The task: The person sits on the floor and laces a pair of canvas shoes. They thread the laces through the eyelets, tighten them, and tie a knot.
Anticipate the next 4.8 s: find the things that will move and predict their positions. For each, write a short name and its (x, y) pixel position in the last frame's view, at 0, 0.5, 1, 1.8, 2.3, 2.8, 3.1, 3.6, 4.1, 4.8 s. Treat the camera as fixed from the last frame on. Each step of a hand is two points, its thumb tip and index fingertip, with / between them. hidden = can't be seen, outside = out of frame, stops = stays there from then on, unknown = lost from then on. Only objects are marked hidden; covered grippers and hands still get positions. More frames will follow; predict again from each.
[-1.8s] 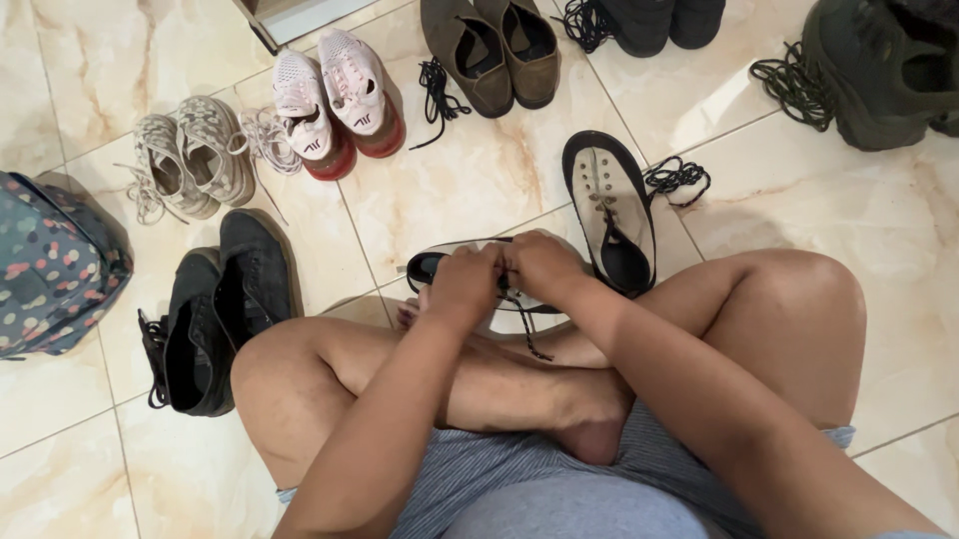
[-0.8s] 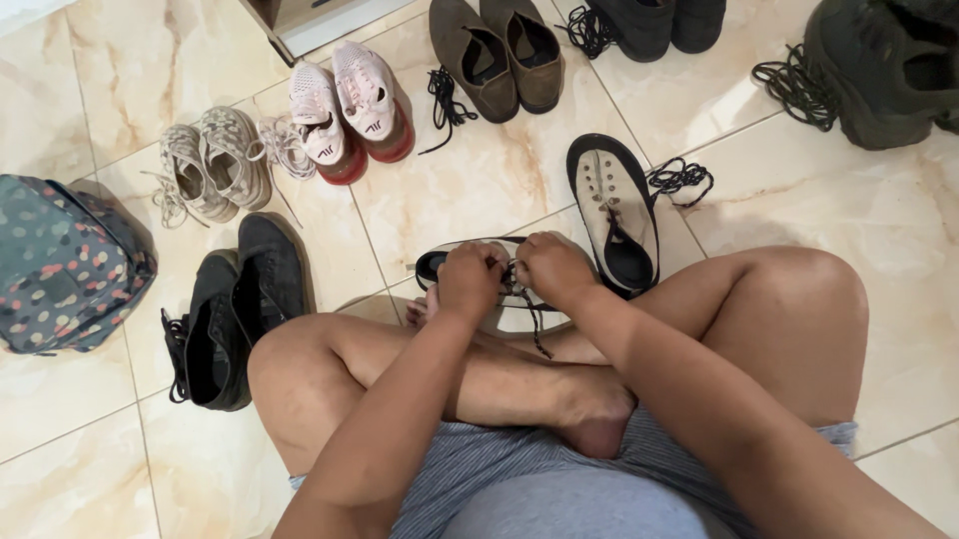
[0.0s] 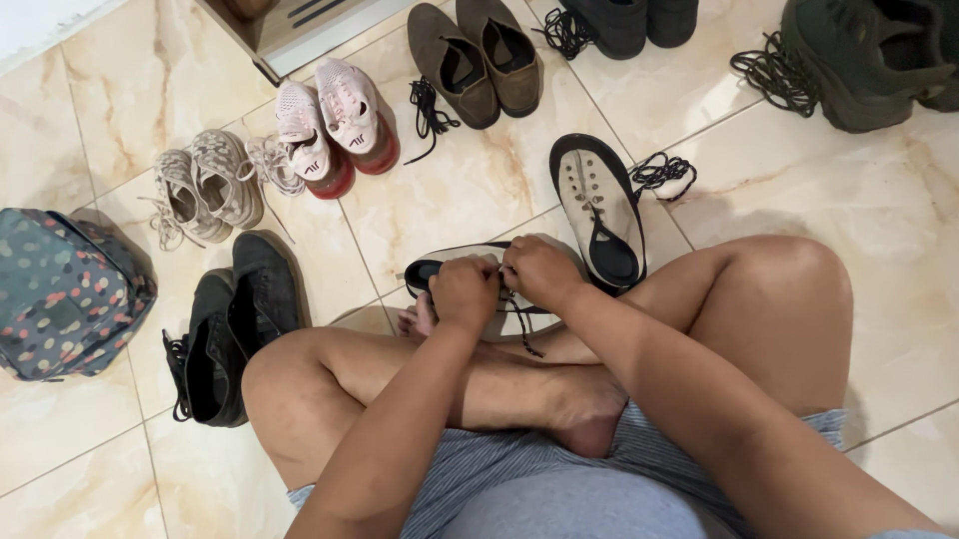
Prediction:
beige canvas shoe with black trim: (494, 277) (494, 280) (497, 279) (505, 271) (494, 275) (487, 280) (487, 281) (482, 283) stops
black speckled shoelace: (508, 295) (509, 293) (516, 279) (526, 257) (497, 257) (475, 263) (481, 269) (499, 284) (489, 291) (482, 293)
left hand: (495, 272)/(492, 274) (490, 273)/(496, 271) (500, 281)/(496, 267) (489, 277)/(476, 277) (476, 268)/(468, 277) (470, 267)/(457, 271) (473, 281)/(464, 277) (457, 288)/(466, 286) (470, 304)/(465, 283) (472, 303)/(473, 286)
right hand: (508, 273)/(512, 270) (511, 269)/(506, 265) (532, 210)/(526, 215) (649, 108)/(653, 89) (466, 78)/(460, 73) (320, 102)/(309, 98) (435, 134)/(426, 133) (525, 203)/(519, 186) (497, 278)/(492, 268) (489, 286)/(485, 285)

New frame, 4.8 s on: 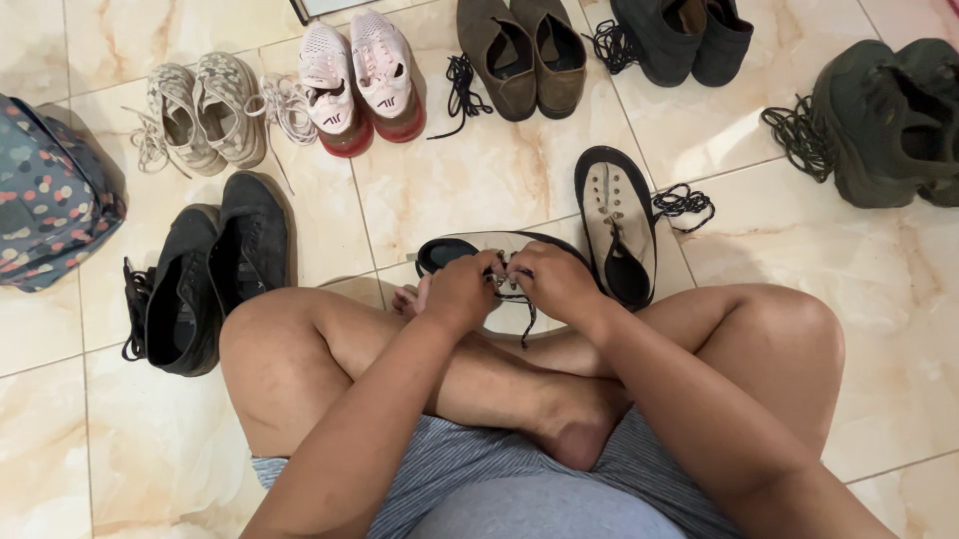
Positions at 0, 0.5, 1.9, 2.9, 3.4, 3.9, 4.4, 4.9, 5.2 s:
beige canvas shoe with black trim: (503, 266) (505, 267) (506, 269) (511, 276) (512, 274) (513, 272) (514, 263) (522, 264) (538, 264)
black speckled shoelace: (506, 280) (508, 279) (513, 272) (520, 283) (514, 288) (520, 278) (522, 273) (516, 270) (522, 254)
left hand: (493, 288)/(498, 271) (495, 284)/(492, 275) (484, 262)/(483, 262) (497, 270)/(500, 269) (497, 267)/(499, 266) (456, 260)/(461, 258) (338, 214)/(332, 209) (494, 270)/(486, 264) (489, 237)/(481, 236)
right hand: (516, 274)/(511, 273) (512, 282)/(507, 277) (494, 324)/(469, 294) (516, 248)/(514, 247) (519, 257)/(514, 261) (525, 242)/(516, 236) (532, 250)/(525, 235) (528, 284)/(530, 278) (543, 241)/(542, 243)

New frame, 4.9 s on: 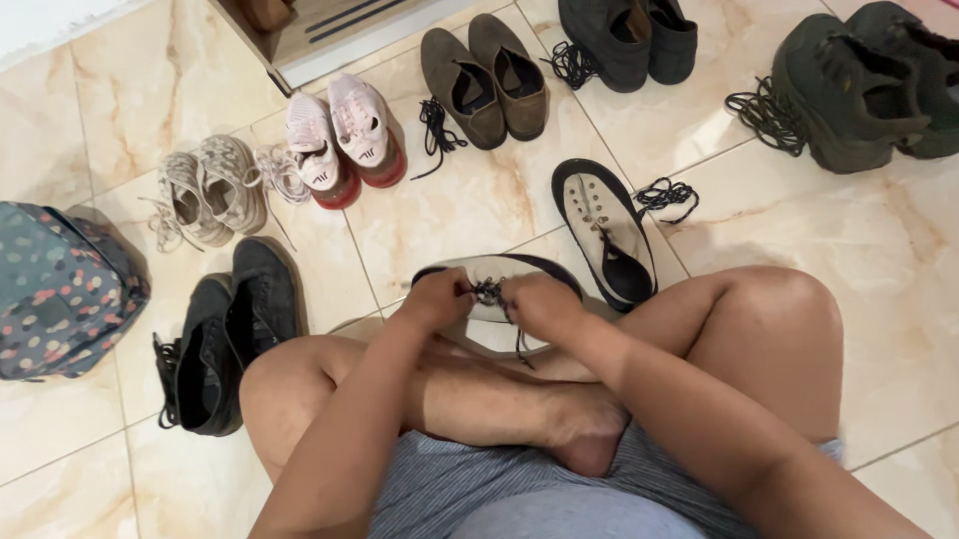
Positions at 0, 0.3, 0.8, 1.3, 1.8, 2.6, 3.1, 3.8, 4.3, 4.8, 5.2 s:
beige canvas shoe with black trim: (496, 289) (508, 287) (515, 283) (507, 277) (493, 283) (488, 279) (489, 277) (493, 280) (501, 280) stops
black speckled shoelace: (493, 295) (493, 280) (511, 260) (498, 239) (496, 263) (486, 258) (485, 255) (490, 253) (501, 261) (497, 254) (498, 253)
left hand: (473, 298)/(465, 293) (461, 268)/(454, 268) (476, 255)/(469, 256) (473, 259)/(471, 262) (485, 270)/(478, 258) (480, 301)/(475, 279) (480, 306)/(471, 270) (492, 292)/(482, 264) (495, 289)/(494, 281) (504, 280)/(490, 263) (503, 275)/(493, 263)
right hand: (505, 307)/(506, 301) (511, 264)/(511, 266) (534, 212)/(523, 209) (552, 197)/(537, 196) (507, 320)/(497, 246) (511, 302)/(497, 282) (501, 292)/(501, 282) (515, 294)/(511, 276) (514, 303)/(550, 303) (520, 249)/(510, 257) (514, 254)/(509, 260)

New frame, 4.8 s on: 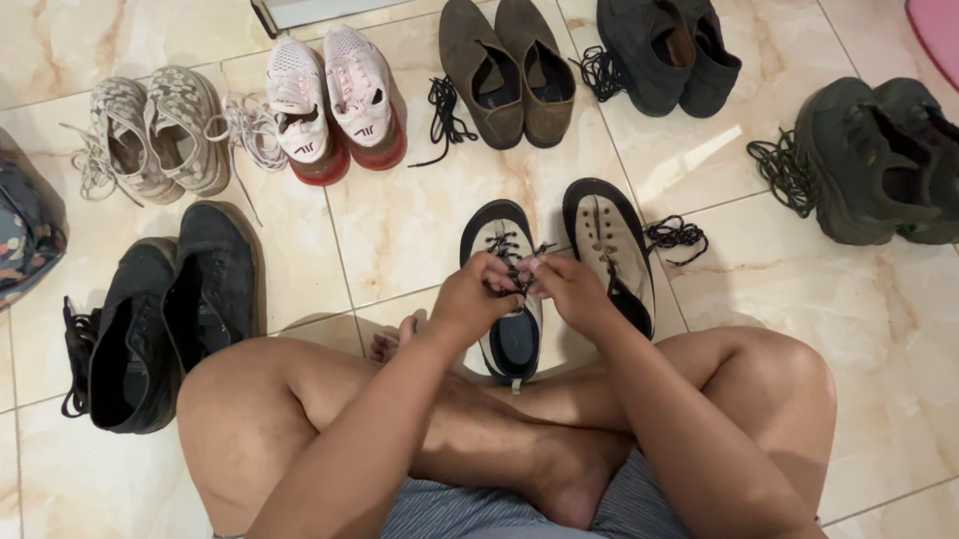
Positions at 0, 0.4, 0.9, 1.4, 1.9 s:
left hand: (517, 296)/(504, 274) (517, 290)/(509, 276) (519, 275)/(521, 275) (514, 264)/(519, 263) (518, 273)/(528, 257)
right hand: (536, 264)/(521, 270) (529, 268)/(520, 273) (525, 257)/(520, 244) (534, 260)/(535, 257) (530, 274)/(531, 285)

